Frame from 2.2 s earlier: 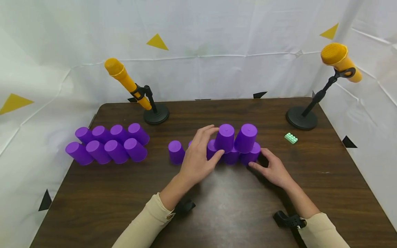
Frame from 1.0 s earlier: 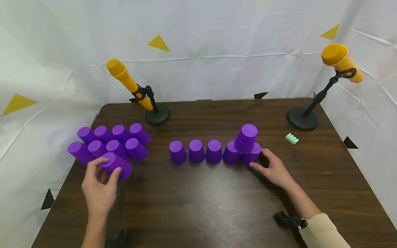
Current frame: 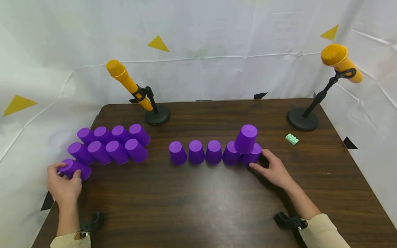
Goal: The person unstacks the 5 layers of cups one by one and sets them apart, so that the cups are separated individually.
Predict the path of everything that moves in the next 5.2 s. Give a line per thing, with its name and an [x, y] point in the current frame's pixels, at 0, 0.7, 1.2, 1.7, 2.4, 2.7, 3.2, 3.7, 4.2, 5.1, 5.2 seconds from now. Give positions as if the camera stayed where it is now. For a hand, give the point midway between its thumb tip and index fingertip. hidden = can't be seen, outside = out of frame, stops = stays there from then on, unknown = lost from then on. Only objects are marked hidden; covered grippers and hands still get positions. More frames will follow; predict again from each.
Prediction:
purple plastic cup: [246, 139] [246, 139] [246, 139] [247, 137] [210, 144] [141, 161] [94, 170] stops
left hand: [79, 166] [93, 151] [220, 144] [251, 135] [214, 144] [143, 160] [99, 165] [97, 166] [94, 166] [179, 149] [182, 149]

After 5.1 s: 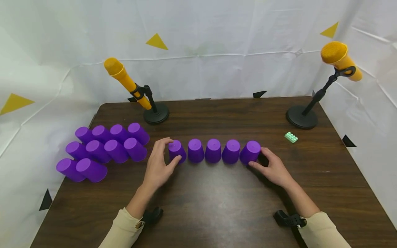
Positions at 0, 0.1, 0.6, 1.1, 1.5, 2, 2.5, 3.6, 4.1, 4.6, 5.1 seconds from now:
purple plastic cup: [177, 152] [177, 152] [177, 153] [139, 168] [115, 171] [113, 171] [110, 169] stops
purple plastic cup: [195, 151] [195, 151] [195, 151] [195, 151] [195, 151] [195, 151] [195, 151] [195, 152] [148, 164] [132, 167] [131, 167]
left hand: [179, 148] [181, 148] [179, 149] [141, 164] [119, 167] [114, 167] [138, 158] [196, 150] [151, 161] [135, 164] [131, 162]

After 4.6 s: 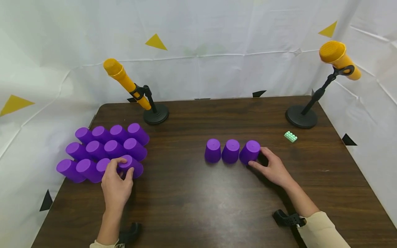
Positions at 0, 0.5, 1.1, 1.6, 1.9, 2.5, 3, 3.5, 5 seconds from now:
purple plastic cup: [213, 151] [213, 151] [213, 151] [213, 150] [213, 150] [172, 139] [160, 133] stops
purple plastic cup: [231, 151] [231, 151] [231, 151] [231, 151] [231, 151] [231, 151] [231, 151] [231, 151] [192, 150]
left hand: [135, 164] [131, 162] [189, 155] [218, 147] [217, 147] [177, 135] [163, 127] [173, 124] [196, 146]

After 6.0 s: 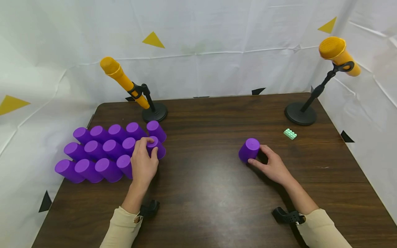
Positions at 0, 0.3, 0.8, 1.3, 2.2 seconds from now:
purple plastic cup: [249, 150] [249, 150] [248, 149] [214, 144] [177, 128]
right hand: [250, 152] [250, 152] [249, 152] [217, 146] [181, 130]

